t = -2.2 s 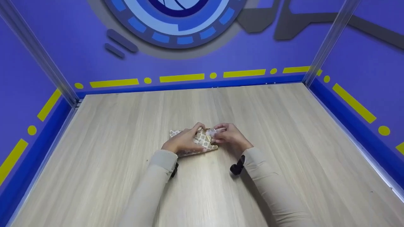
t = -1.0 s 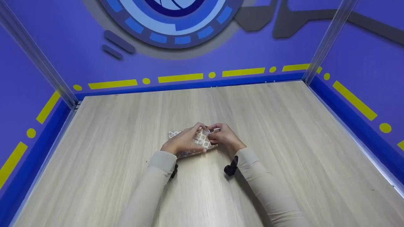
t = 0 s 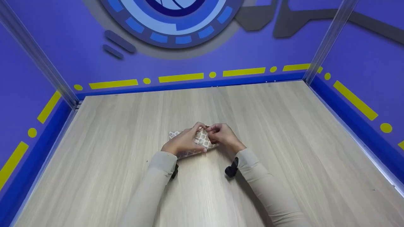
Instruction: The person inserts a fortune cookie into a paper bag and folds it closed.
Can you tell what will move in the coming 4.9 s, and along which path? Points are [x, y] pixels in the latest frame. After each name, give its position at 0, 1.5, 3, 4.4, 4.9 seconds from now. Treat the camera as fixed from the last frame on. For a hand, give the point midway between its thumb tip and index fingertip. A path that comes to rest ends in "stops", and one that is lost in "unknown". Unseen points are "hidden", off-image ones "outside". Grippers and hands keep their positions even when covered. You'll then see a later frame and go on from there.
patterned paper bag: [193, 143] [194, 142] [193, 144] [197, 148] [202, 142]
left hand: [209, 142] [211, 142] [201, 137] [200, 133] [198, 127]
right hand: [211, 137] [214, 120] [219, 128] [217, 136] [220, 128]

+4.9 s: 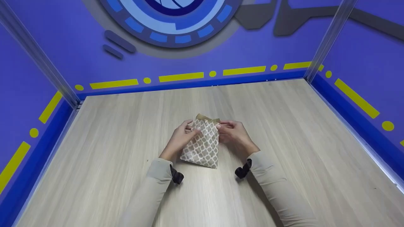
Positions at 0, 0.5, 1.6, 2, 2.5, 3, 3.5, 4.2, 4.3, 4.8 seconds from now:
patterned paper bag: [202, 141] [205, 136] [207, 136] [207, 136] [206, 138] [207, 138] [207, 142] [206, 146] stops
right hand: [220, 127] [221, 121] [221, 120] [222, 120] [224, 120] [224, 119] [224, 121] [224, 129] stops

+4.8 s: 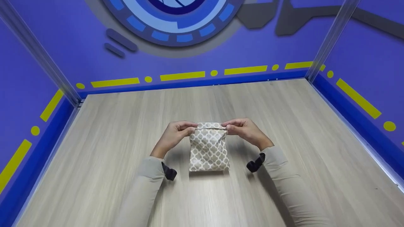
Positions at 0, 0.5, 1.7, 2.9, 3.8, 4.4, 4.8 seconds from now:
right hand: [226, 129] [225, 126] [210, 125] [208, 133] [214, 134] [218, 132] [222, 133]

